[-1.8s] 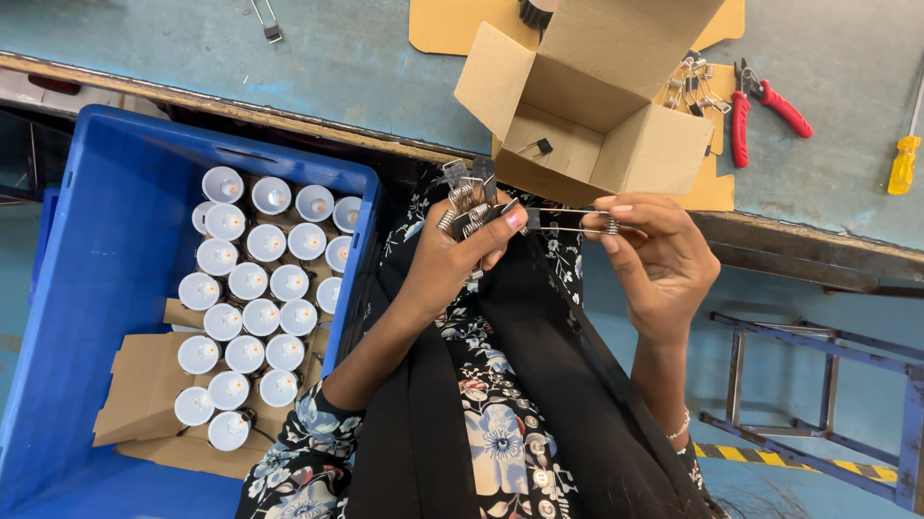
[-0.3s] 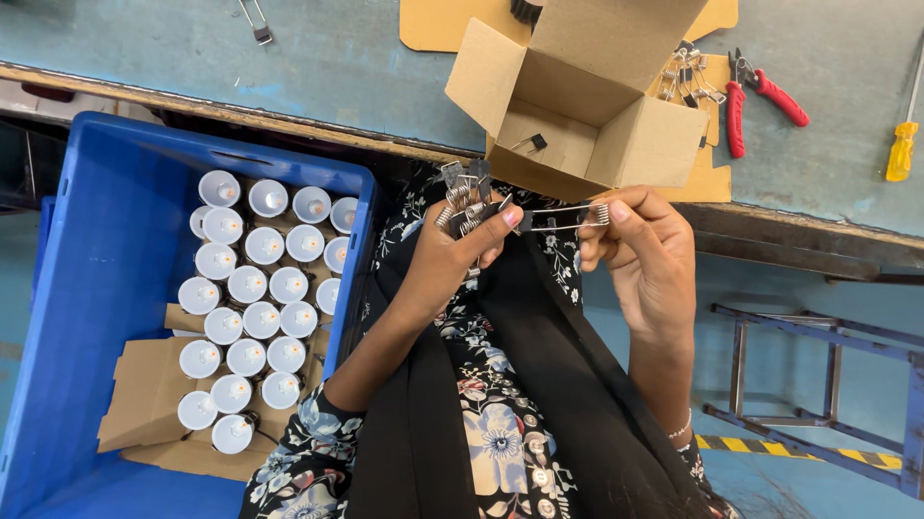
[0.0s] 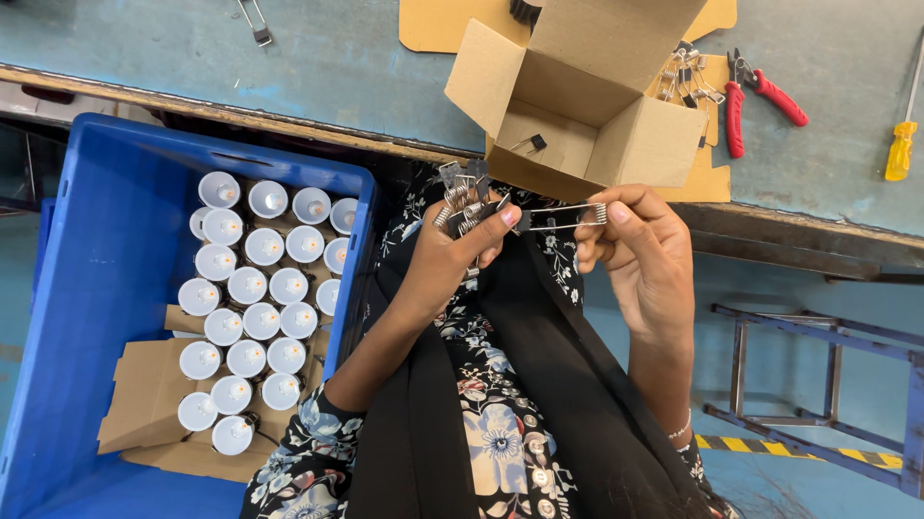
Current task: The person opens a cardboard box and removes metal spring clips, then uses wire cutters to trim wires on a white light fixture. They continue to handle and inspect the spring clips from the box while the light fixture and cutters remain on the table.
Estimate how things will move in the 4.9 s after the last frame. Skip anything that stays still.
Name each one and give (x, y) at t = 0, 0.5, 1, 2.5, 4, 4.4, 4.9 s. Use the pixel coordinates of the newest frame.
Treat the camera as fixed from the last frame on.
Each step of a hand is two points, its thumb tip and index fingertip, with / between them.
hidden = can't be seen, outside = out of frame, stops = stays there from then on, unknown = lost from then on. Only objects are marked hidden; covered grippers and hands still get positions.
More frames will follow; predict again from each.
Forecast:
metal spring clip with black tip: (560, 218) (556, 222) (557, 224) (558, 234) (549, 231) (543, 222) (582, 172)
left hand: (512, 212)/(510, 218) (509, 216)/(481, 245) (511, 222)/(502, 234) (506, 220)/(479, 246) (499, 211)/(495, 225) (501, 207)/(517, 217) (495, 202)/(516, 219)
right hand: (623, 207)/(598, 203) (614, 208)/(594, 201) (612, 211)/(593, 201) (619, 228)/(606, 226) (595, 248)/(596, 216) (585, 246)/(586, 237) (624, 208)/(633, 200)

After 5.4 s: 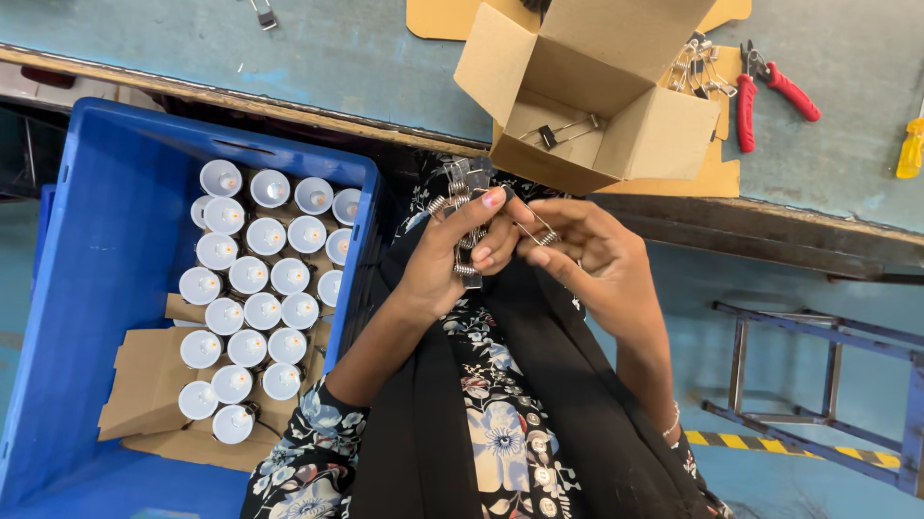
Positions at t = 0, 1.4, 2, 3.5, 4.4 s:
metal spring clip with black tip: (530, 219) (559, 216) (558, 222) (565, 226) (602, 139)
left hand: (491, 191)/(522, 221) (515, 211)/(517, 217) (514, 215)/(510, 223) (521, 223)/(533, 208) (497, 201)/(515, 197)
right hand: (540, 254)/(539, 212) (582, 240)/(594, 206) (585, 243)/(596, 215) (594, 236)/(599, 214) (653, 153)/(655, 137)

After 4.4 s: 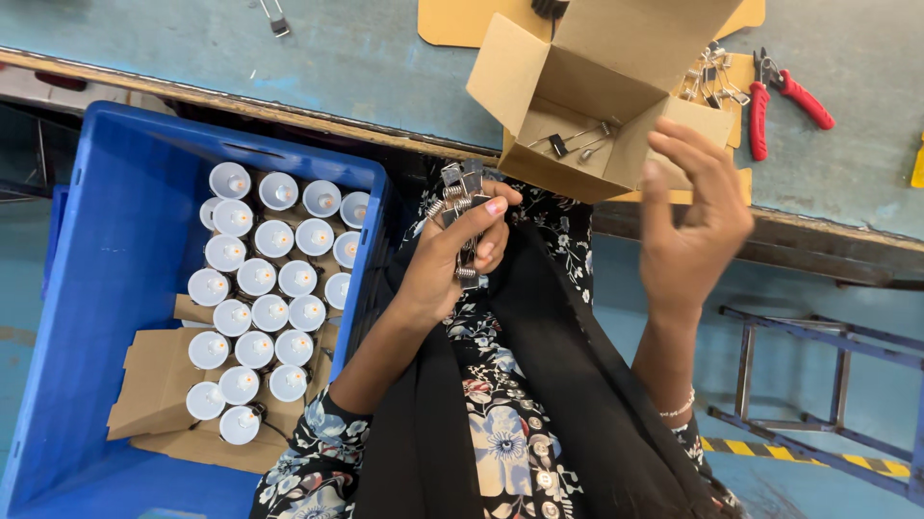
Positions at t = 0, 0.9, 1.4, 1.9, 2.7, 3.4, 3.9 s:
bunch of metal spring clips: (465, 199) (554, 135) (554, 135) (554, 135) (554, 135) hidden hidden
pile of metal spring clips: (712, 79) (712, 79) (701, 55) (716, 40) (728, 50) (563, 78) (559, 131)
left hand: (496, 205)/(514, 201) (534, 85)/(518, 36) (394, 72)/(390, 62) (397, 85)/(394, 80) (407, 95)/(405, 90) (415, 93)/(413, 86) (414, 94)/(413, 88)
right hand: (652, 156)/(654, 140) (715, 141)/(793, 84) (690, 62)/(720, 21) (707, 48)/(717, 21) (715, 51)/(725, 47) (564, 66)/(571, 44) (701, 67)/(735, 34)

